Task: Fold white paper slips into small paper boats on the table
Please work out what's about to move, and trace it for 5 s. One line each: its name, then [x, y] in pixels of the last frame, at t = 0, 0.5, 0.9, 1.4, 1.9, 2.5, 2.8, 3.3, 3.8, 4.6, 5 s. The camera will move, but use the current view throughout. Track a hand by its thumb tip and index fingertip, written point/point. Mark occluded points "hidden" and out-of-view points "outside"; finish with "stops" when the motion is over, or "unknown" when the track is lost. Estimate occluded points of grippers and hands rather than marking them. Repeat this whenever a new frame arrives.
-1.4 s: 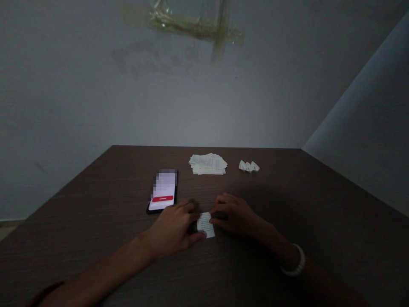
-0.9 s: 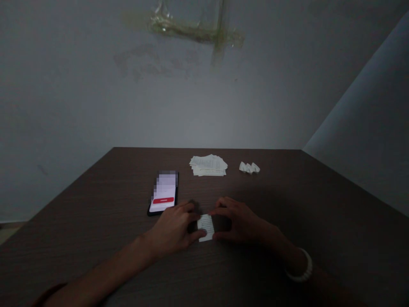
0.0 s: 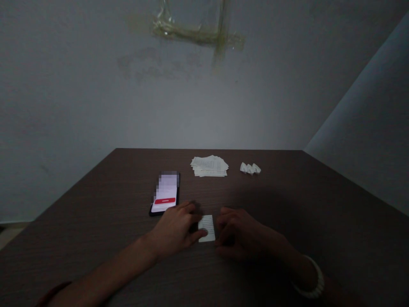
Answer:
folded white lined paper slip: [206, 229] [207, 228] [207, 228] [207, 230] [213, 214] [212, 221] stops
left hand: [207, 232]/[198, 228] [207, 233]/[205, 219] [203, 225]/[204, 220] [202, 220]/[205, 222] [205, 233]/[213, 233] [201, 235]/[208, 240] [196, 234]/[206, 238] [197, 236]/[208, 235] [200, 236]/[207, 240] stops
right hand: [221, 251]/[225, 255] [214, 228]/[210, 217] [214, 226]/[215, 218] [212, 218]/[211, 220] [220, 216]/[216, 200] [220, 225]/[215, 223] [219, 229]/[215, 220] [217, 234]/[212, 216] [217, 234]/[212, 214] stops

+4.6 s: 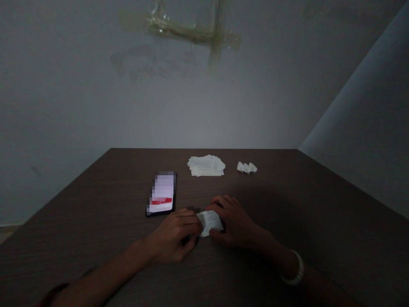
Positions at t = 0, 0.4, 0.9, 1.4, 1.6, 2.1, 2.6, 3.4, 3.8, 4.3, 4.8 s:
left hand: [196, 237]/[203, 240] [196, 237]/[202, 241] [197, 232]/[204, 234] [196, 234]/[203, 236] [197, 232]/[204, 234] [203, 221]/[204, 227] [204, 221]/[204, 225] [197, 232]/[202, 233] [198, 233]/[202, 230] [203, 222]/[202, 228] [203, 221]/[202, 226]
right hand: [212, 234]/[207, 213] [212, 235]/[207, 211] [212, 234]/[207, 210] [211, 234]/[206, 209] [211, 234]/[206, 210] [210, 234]/[205, 205] stops

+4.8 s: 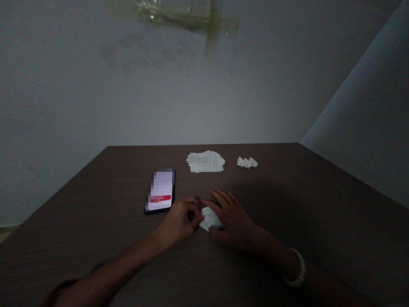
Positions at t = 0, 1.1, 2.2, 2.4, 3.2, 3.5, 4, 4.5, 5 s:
left hand: [202, 218]/[201, 223] [203, 217]/[203, 221] [201, 217]/[201, 218] [200, 217]/[201, 217] [201, 217]/[201, 218] [201, 217]/[201, 218] [201, 217]/[201, 217] [198, 216]/[201, 218] [195, 232]/[207, 236]
right hand: [210, 231]/[204, 202] [209, 230]/[204, 202] [211, 231]/[205, 208] [213, 232]/[207, 222] [218, 241]/[211, 241] [210, 226]/[212, 230] [208, 229]/[203, 219] stops

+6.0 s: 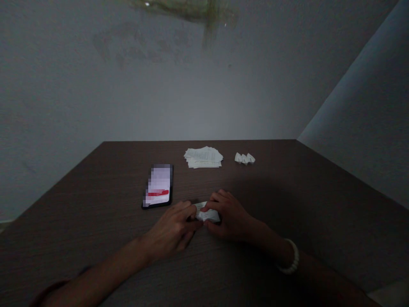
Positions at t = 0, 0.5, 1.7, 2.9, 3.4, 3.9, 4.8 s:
left hand: [194, 228]/[204, 230] [188, 218]/[192, 223] [184, 219]/[190, 222] [200, 216]/[189, 219] [199, 216]/[198, 215] [202, 232]/[202, 215] [196, 212]/[202, 214]
right hand: [207, 224]/[203, 213] [208, 224]/[204, 212] [209, 225]/[199, 220] [210, 215]/[205, 204] [210, 217]/[204, 205] [222, 216]/[207, 208] [208, 209]/[208, 209]

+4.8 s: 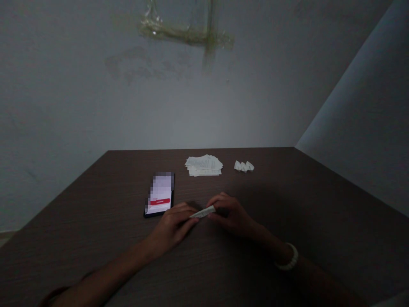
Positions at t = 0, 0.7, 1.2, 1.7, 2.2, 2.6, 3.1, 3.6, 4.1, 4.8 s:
folded white lined paper slip: [203, 212] [211, 216] [207, 219] stops
left hand: [197, 220]/[203, 222] [198, 229]/[208, 226] [201, 231]/[206, 231] [197, 235]/[208, 235] [197, 237]/[208, 237] [196, 234]/[206, 235] [204, 219]/[206, 224] [202, 218]/[203, 223] stops
right hand: [209, 217]/[209, 217] [214, 218]/[206, 209] [213, 216]/[211, 217] [216, 229]/[210, 216] [217, 230]/[210, 215] [215, 231]/[211, 216] [215, 230]/[210, 216] [215, 230]/[210, 215] [214, 230]/[209, 216] [211, 224]/[211, 216]

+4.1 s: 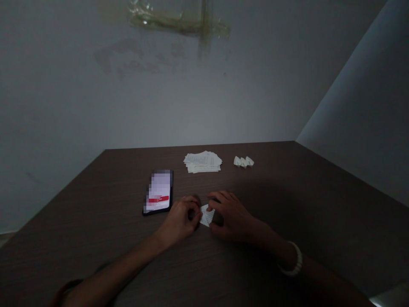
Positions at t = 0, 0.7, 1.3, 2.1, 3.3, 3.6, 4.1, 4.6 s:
left hand: [200, 214]/[201, 219] [199, 215]/[200, 217] [199, 214]/[200, 218] [200, 215]/[202, 211] [201, 214]/[202, 216] [200, 214]/[202, 216] [200, 214]/[202, 216] [192, 220]/[202, 219]

